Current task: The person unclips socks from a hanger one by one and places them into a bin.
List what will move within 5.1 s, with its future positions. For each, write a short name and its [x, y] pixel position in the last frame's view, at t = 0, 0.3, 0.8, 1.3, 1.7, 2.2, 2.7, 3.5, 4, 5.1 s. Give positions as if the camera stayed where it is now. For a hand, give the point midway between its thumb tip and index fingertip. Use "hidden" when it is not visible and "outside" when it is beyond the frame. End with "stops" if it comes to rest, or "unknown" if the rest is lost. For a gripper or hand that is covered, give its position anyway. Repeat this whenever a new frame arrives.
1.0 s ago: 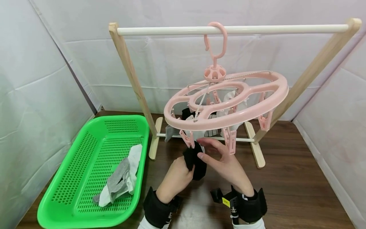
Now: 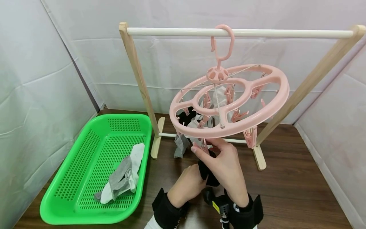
pink round clip hanger: [228, 101] [228, 100] [228, 101] [227, 101] [227, 101] [227, 101] [226, 101] [226, 101] [224, 101] [219, 102]
black sock: [206, 170] [205, 173] [205, 172] [212, 185] [194, 177] [157, 171] [121, 165] [114, 175] [111, 180] [110, 180]
left hand: [209, 172] [207, 176] [207, 174] [210, 178] [187, 168] [153, 159] [113, 153] [96, 150] [104, 150] [106, 148]
right hand: [197, 141] [196, 146] [197, 143] [198, 141] [202, 140] [199, 142] [197, 144] [196, 145] [198, 147] [200, 149]

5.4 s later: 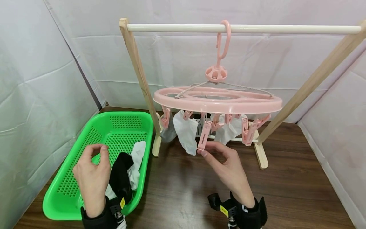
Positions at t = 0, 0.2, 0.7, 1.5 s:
left hand: [110, 145] [110, 146] [119, 145] [142, 144]
right hand: [202, 149] [203, 148] [210, 145] [205, 126]

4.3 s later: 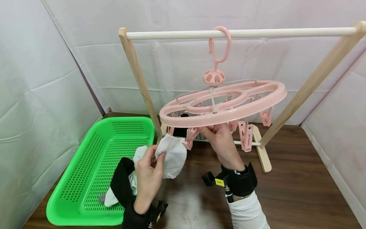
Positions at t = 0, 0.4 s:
white sock: [172, 156] [165, 163]
left hand: [168, 149] [161, 155]

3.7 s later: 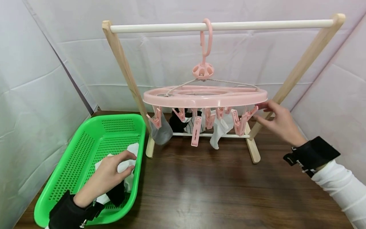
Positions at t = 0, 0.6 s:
left hand: [139, 162] [144, 169]
right hand: [256, 112] [253, 94]

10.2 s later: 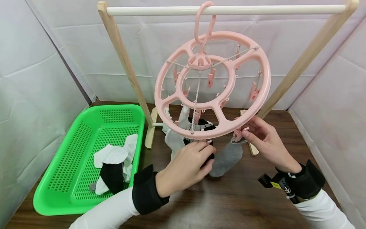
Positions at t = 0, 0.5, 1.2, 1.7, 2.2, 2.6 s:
gray sock: [228, 157] [228, 152] [226, 159] [214, 170] [193, 165] [166, 156]
left hand: [213, 155] [230, 148] [223, 152] [214, 159] [195, 151] [167, 139]

